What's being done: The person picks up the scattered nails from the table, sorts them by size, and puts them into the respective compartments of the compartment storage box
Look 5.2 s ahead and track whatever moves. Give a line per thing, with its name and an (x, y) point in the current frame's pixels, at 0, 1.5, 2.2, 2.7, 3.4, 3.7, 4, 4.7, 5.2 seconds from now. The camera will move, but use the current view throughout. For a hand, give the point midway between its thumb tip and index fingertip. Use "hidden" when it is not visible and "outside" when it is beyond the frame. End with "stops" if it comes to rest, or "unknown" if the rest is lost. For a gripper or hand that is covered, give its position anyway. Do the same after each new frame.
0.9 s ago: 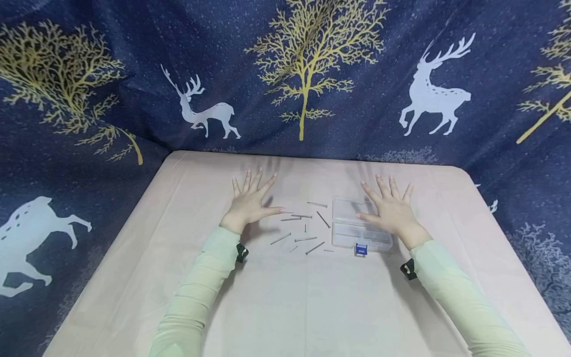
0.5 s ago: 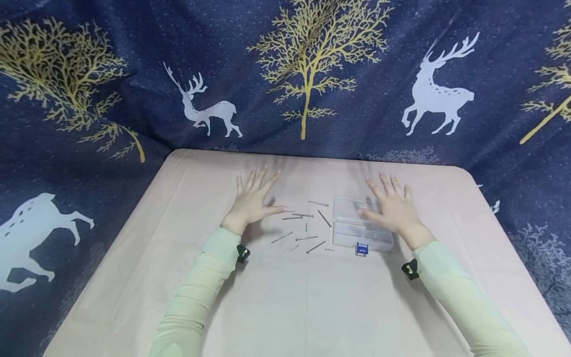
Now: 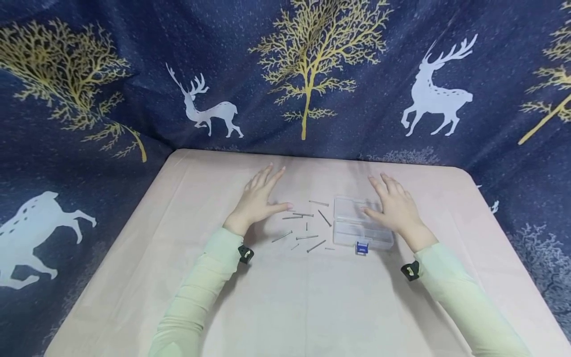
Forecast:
left hand: (286, 186) (314, 224) (315, 247) (312, 250) (308, 251) (309, 250) (306, 247) (306, 245) (306, 238)
right hand: (367, 192) (393, 214) (392, 227) (393, 231) stops

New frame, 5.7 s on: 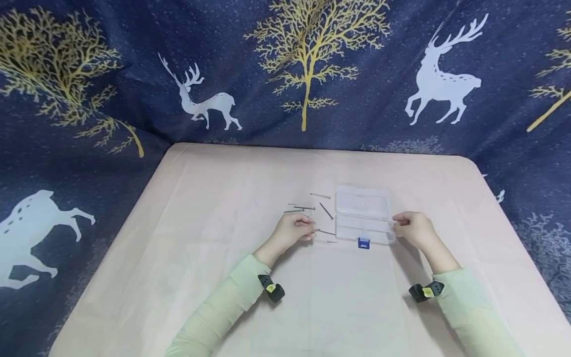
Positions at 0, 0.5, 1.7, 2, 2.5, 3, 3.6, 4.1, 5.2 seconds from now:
long metal nail: (325, 232) (331, 219) (356, 214) (359, 215) (361, 217) (358, 223) stops
left hand: (315, 228) (319, 217) (349, 208) (354, 210) (360, 213) (358, 213) (346, 205) (334, 202) (334, 220)

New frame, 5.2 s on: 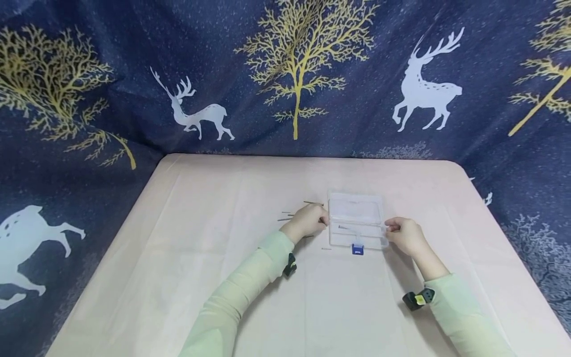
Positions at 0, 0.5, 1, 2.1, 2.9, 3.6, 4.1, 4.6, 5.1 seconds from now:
long metal nail: hidden hidden (322, 220) (313, 218) (312, 219) (322, 221) (334, 218) (348, 219) (350, 224)
left hand: (327, 226) (325, 227) (323, 224) (319, 214) (310, 209) (315, 211) (326, 212) (341, 214) (347, 219)

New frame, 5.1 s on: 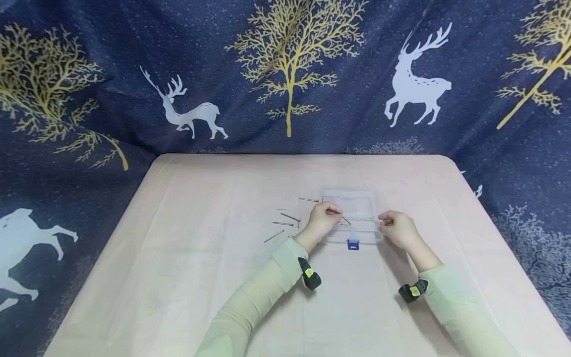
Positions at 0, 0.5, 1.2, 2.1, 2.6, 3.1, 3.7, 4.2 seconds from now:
left hand: (342, 215) (342, 213) (326, 204) (302, 220) (300, 233) (293, 237) stops

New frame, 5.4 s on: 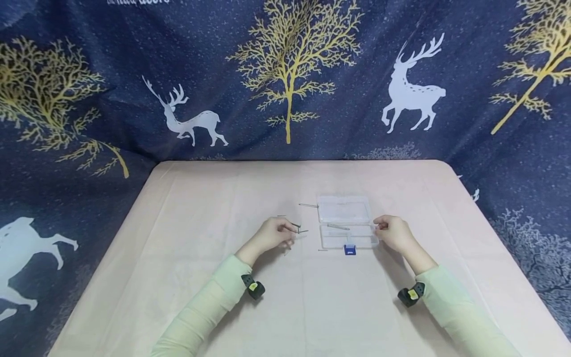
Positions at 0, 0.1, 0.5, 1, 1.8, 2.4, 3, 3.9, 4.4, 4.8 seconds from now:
long metal nail: (300, 231) (300, 231) (305, 229) (314, 224) (328, 221) (336, 222) (345, 223) stops
left hand: (295, 235) (296, 235) (300, 230) (308, 225) (324, 221) (333, 222) (342, 222) (328, 214) (308, 209) (304, 222)

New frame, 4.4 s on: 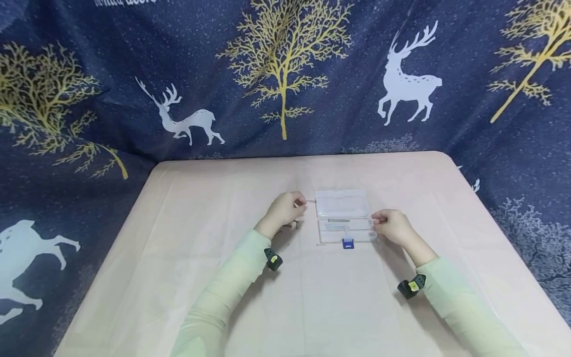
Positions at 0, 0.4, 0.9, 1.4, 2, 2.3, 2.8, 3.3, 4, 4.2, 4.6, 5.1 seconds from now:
long metal nail: hidden hidden hidden hidden hidden hidden hidden (295, 218) (294, 217) (296, 217) (304, 216) (315, 218)
left hand: (305, 205) (301, 218) (299, 221) (299, 222) (301, 222) (302, 218) (301, 215) (299, 211) (293, 207) (293, 208) (298, 207) (308, 210)

